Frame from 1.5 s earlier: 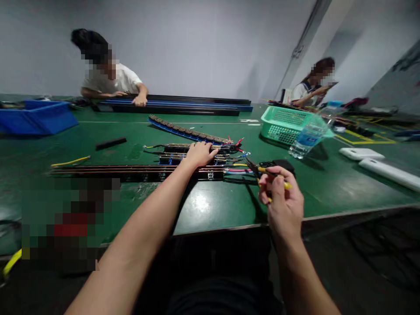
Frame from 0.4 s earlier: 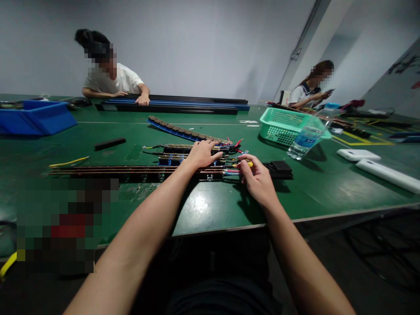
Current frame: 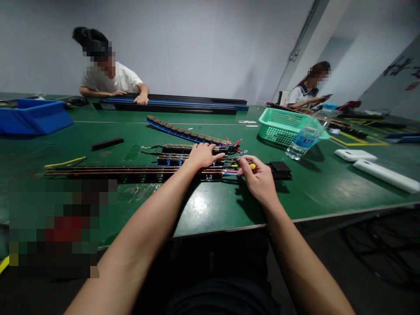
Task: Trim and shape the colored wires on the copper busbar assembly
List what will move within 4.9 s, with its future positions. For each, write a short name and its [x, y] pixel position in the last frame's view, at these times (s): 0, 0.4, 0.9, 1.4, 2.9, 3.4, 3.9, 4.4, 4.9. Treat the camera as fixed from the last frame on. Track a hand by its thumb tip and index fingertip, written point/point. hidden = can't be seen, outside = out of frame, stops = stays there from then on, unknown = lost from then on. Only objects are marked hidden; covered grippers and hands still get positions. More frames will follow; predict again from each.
yellow and black needle-nose pliers: [244, 164] [248, 166] [252, 164] [252, 164] [258, 162] [254, 164] [239, 173] [254, 175] [260, 179]
right hand: [238, 160]/[237, 163] [250, 161]/[245, 162] [272, 160]/[261, 159] [272, 161]/[261, 159] [266, 164]/[263, 154] [258, 163]/[257, 157] [230, 177]/[229, 174] [263, 183]/[263, 173] [269, 189]/[279, 176]

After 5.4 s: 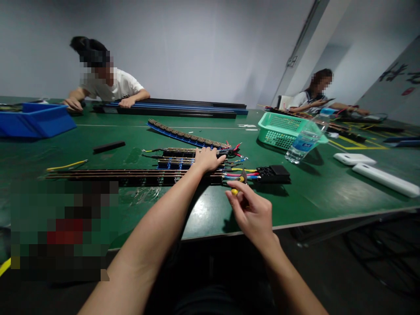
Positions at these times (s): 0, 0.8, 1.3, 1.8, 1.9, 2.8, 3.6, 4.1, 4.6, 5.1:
yellow and black needle-nose pliers: [240, 184] [258, 177] [255, 172] [258, 175] [255, 172] [263, 187] [269, 183] [256, 174] [240, 179] [242, 179]
right hand: [228, 193]/[228, 185] [261, 182]/[267, 171] [252, 175]/[259, 167] [255, 180]/[263, 170] [247, 178]/[254, 167] [265, 194]/[266, 193] [271, 189]/[279, 178] [251, 174]/[253, 170] [237, 188]/[225, 181] [233, 193]/[222, 187]

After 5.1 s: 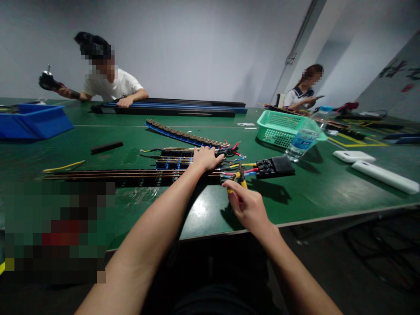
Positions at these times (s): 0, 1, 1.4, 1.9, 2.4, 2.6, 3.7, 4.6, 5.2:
yellow and black needle-nose pliers: [240, 178] [253, 177] [253, 178] [246, 183] [251, 187] [254, 179] [255, 188] [243, 192] [230, 196]
right hand: [231, 192]/[220, 186] [274, 162]/[267, 172] [273, 165]/[264, 167] [234, 187]/[239, 172] [248, 207]/[260, 185] [248, 197]/[260, 175] [265, 196]/[274, 179] [238, 208]/[244, 191] [225, 215]/[212, 210]

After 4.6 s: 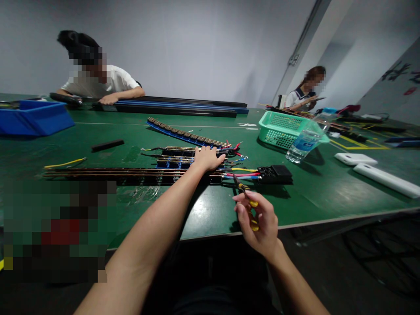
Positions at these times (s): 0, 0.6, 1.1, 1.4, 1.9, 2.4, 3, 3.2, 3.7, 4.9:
yellow and black needle-nose pliers: [245, 193] [232, 197] [239, 197] [238, 198] [244, 196] [245, 198] [250, 202] [249, 192] [249, 178] [235, 186]
right hand: [239, 209]/[246, 193] [227, 216]/[213, 211] [234, 213]/[230, 204] [235, 214]/[227, 208] [241, 213]/[241, 210] [241, 216]/[237, 215] [246, 228]/[251, 220] [248, 215]/[260, 204] [249, 188]/[254, 178] [230, 193]/[223, 184]

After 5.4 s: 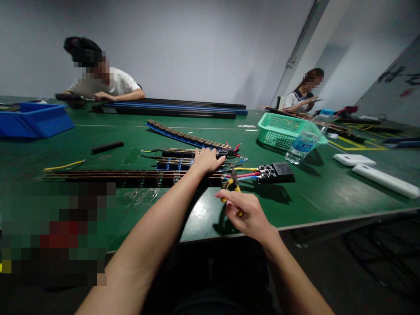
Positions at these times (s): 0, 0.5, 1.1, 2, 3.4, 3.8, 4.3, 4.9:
yellow and black needle-nose pliers: [232, 186] [240, 187] [246, 186] [245, 185] [253, 182] stops
right hand: [230, 205]/[214, 198] [232, 196]/[232, 192] [241, 193]/[245, 191] [242, 192]/[246, 193] [259, 186]/[270, 186] [265, 183]/[276, 183] [263, 184]/[274, 180] [253, 201]/[270, 181]

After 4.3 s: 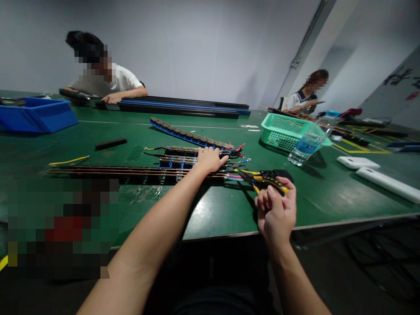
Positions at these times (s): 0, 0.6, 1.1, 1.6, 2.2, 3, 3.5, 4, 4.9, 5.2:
yellow and black needle-nose pliers: [257, 180] [255, 180] [255, 182] [254, 182] [253, 182] [257, 182] [242, 189] [242, 189] [253, 186] [253, 182]
right hand: [267, 184]/[278, 181] [257, 201]/[275, 181] [253, 201]/[271, 181] [256, 192]/[269, 179] [252, 193]/[262, 177] [261, 195]/[269, 182] [238, 205]/[228, 199] [237, 202]/[232, 199] [261, 189]/[260, 187] [257, 193]/[261, 181]

